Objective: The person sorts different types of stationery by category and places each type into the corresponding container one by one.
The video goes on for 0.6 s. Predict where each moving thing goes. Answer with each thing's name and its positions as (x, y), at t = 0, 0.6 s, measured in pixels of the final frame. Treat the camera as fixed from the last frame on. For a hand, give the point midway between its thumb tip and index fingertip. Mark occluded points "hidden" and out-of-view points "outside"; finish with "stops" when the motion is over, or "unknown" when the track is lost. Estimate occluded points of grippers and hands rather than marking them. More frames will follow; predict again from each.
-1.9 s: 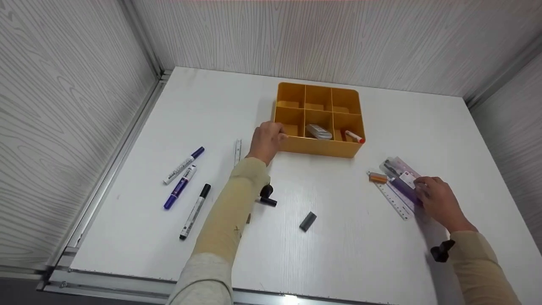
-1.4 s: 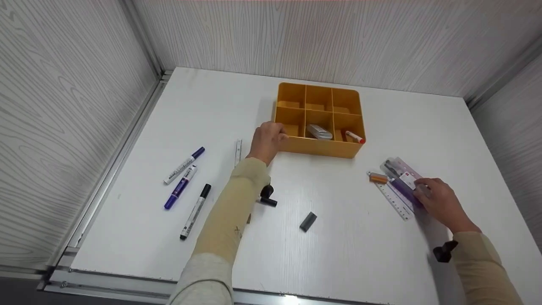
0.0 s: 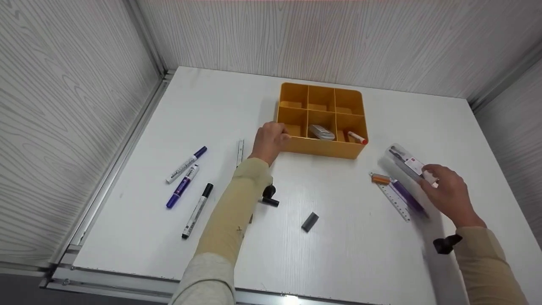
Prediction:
clear compass case with white label: (412, 165) (398, 145)
right hand: (417, 171) (404, 152)

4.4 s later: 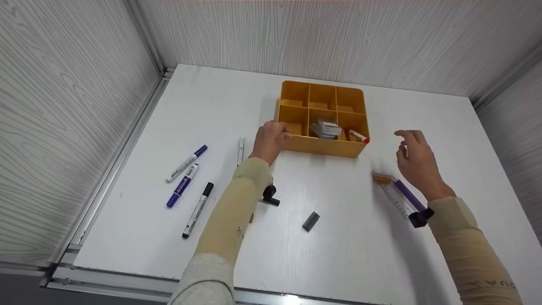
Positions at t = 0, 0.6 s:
right hand: (394, 136) (425, 159)

